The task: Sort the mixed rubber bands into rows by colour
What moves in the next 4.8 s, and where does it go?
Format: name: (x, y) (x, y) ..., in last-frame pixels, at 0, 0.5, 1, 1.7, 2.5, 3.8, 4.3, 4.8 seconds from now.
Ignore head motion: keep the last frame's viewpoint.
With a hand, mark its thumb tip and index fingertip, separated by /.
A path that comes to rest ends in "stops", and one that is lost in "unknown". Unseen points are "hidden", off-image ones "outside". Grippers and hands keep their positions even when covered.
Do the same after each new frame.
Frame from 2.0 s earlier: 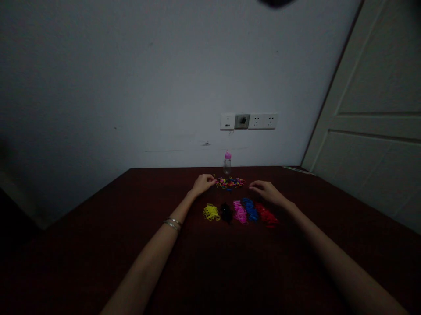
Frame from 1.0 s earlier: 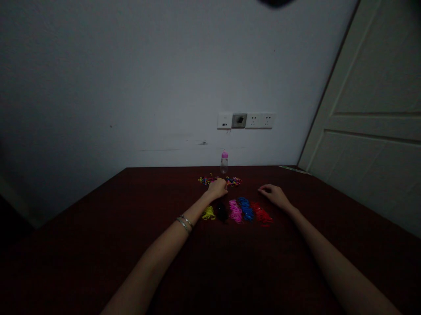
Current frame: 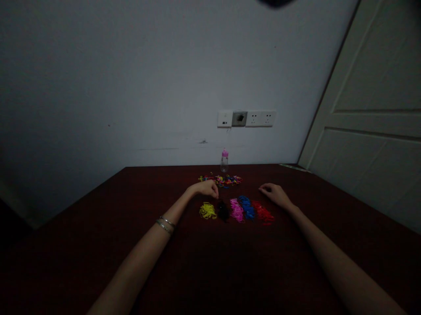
left hand: (215, 198)/(217, 199) (208, 184)/(206, 187) (196, 174)/(196, 182) (196, 175)/(195, 183) (196, 180)/(196, 179) (203, 182)/(204, 183) (201, 183)/(202, 183) (206, 180)/(207, 180)
right hand: (261, 190)/(259, 190) (261, 190)/(258, 189) (235, 188)/(229, 186) (238, 186)/(233, 184) (262, 190)/(256, 187) stops

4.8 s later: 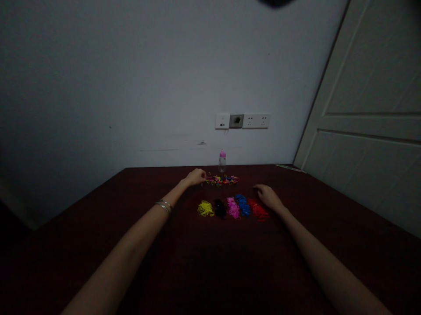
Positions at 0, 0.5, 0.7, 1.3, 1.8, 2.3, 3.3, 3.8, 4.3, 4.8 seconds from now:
pink rubber band: (207, 179) (232, 193) (234, 196) hidden hidden hidden hidden hidden hidden hidden
red rubber band: hidden hidden hidden hidden hidden hidden (235, 181) (242, 184) (254, 195) hidden
left hand: (204, 180)/(206, 181) (229, 191)/(231, 194) (231, 194)/(234, 196) (204, 177)/(206, 178) (182, 176)/(186, 177) (184, 177)/(187, 179) stops
right hand: (259, 191)/(252, 188) (259, 191)/(252, 188) (259, 192)/(252, 187) (259, 192)/(253, 188) (259, 191)/(253, 186) (243, 184)/(240, 182) (237, 184)/(236, 183) (243, 184)/(242, 185) (255, 194)/(255, 195) (261, 194)/(260, 195)

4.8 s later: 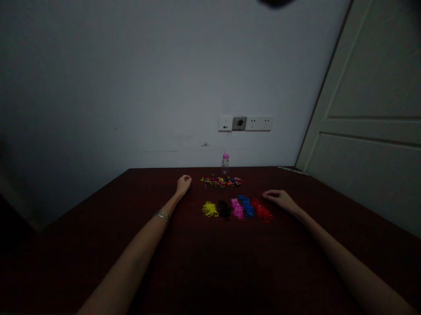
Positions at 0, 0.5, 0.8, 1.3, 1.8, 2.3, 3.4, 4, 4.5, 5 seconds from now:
pink rubber band: hidden hidden hidden hidden (206, 187) (223, 190) hidden hidden hidden hidden
left hand: (189, 179)/(191, 178) (200, 183)/(197, 184) (207, 189)/(203, 188) (206, 187)/(203, 187) (206, 188)/(205, 187) (219, 190)/(220, 191) (191, 172)/(193, 180) (182, 176)/(185, 182) (183, 177)/(186, 184) (186, 178)/(188, 186)
right hand: (264, 196)/(263, 196) (263, 197)/(262, 198) (264, 197)/(262, 198) (264, 197)/(262, 199) (264, 197)/(262, 199) (264, 197)/(262, 198) (264, 197)/(262, 198) (258, 191)/(256, 192) (243, 187)/(240, 186) (240, 186)/(238, 185)

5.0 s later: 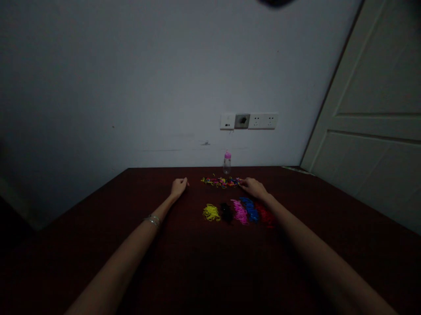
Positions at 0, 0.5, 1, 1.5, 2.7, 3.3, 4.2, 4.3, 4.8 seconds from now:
black rubber band: hidden (238, 182) (242, 180) (222, 198) hidden hidden hidden hidden hidden
left hand: (186, 178)/(189, 186) (187, 179)/(189, 186) (187, 179)/(189, 186) (187, 179)/(189, 186) (209, 184)/(209, 184) (213, 184)/(211, 184) (212, 183)/(211, 180) (211, 182)/(212, 181) (210, 179)/(211, 180)
right hand: (242, 186)/(240, 185) (242, 185)/(238, 183) (245, 182)/(241, 180) (227, 202)/(221, 199) (261, 195)/(257, 193) stops

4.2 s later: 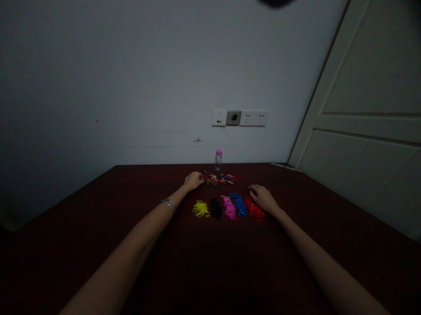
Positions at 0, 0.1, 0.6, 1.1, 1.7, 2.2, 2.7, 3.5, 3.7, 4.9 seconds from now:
yellow rubber band: hidden hidden hidden (201, 177) (203, 195) hidden hidden hidden hidden hidden
left hand: (203, 180)/(203, 177) (203, 179)/(203, 178) (201, 176)/(202, 177) (199, 176)/(201, 177) (202, 195)/(200, 196) (189, 173)/(187, 180) (179, 170)/(184, 177) stops
right hand: (250, 191)/(247, 189) (250, 191)/(247, 189) (250, 191)/(246, 189) (250, 191)/(247, 189) (250, 192)/(247, 189) (251, 191)/(247, 189) (250, 190)/(247, 189) (233, 184)/(233, 184) (233, 183)/(234, 184) (242, 176)/(242, 177)

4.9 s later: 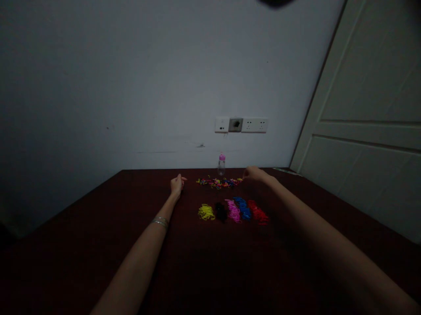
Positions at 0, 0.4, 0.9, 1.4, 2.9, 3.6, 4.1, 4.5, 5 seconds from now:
left hand: (180, 174)/(186, 180) (181, 174)/(186, 180) (181, 175)/(186, 181) (182, 175)/(186, 181) (185, 176)/(188, 182) (193, 181)/(193, 183) (212, 188)/(211, 187) stops

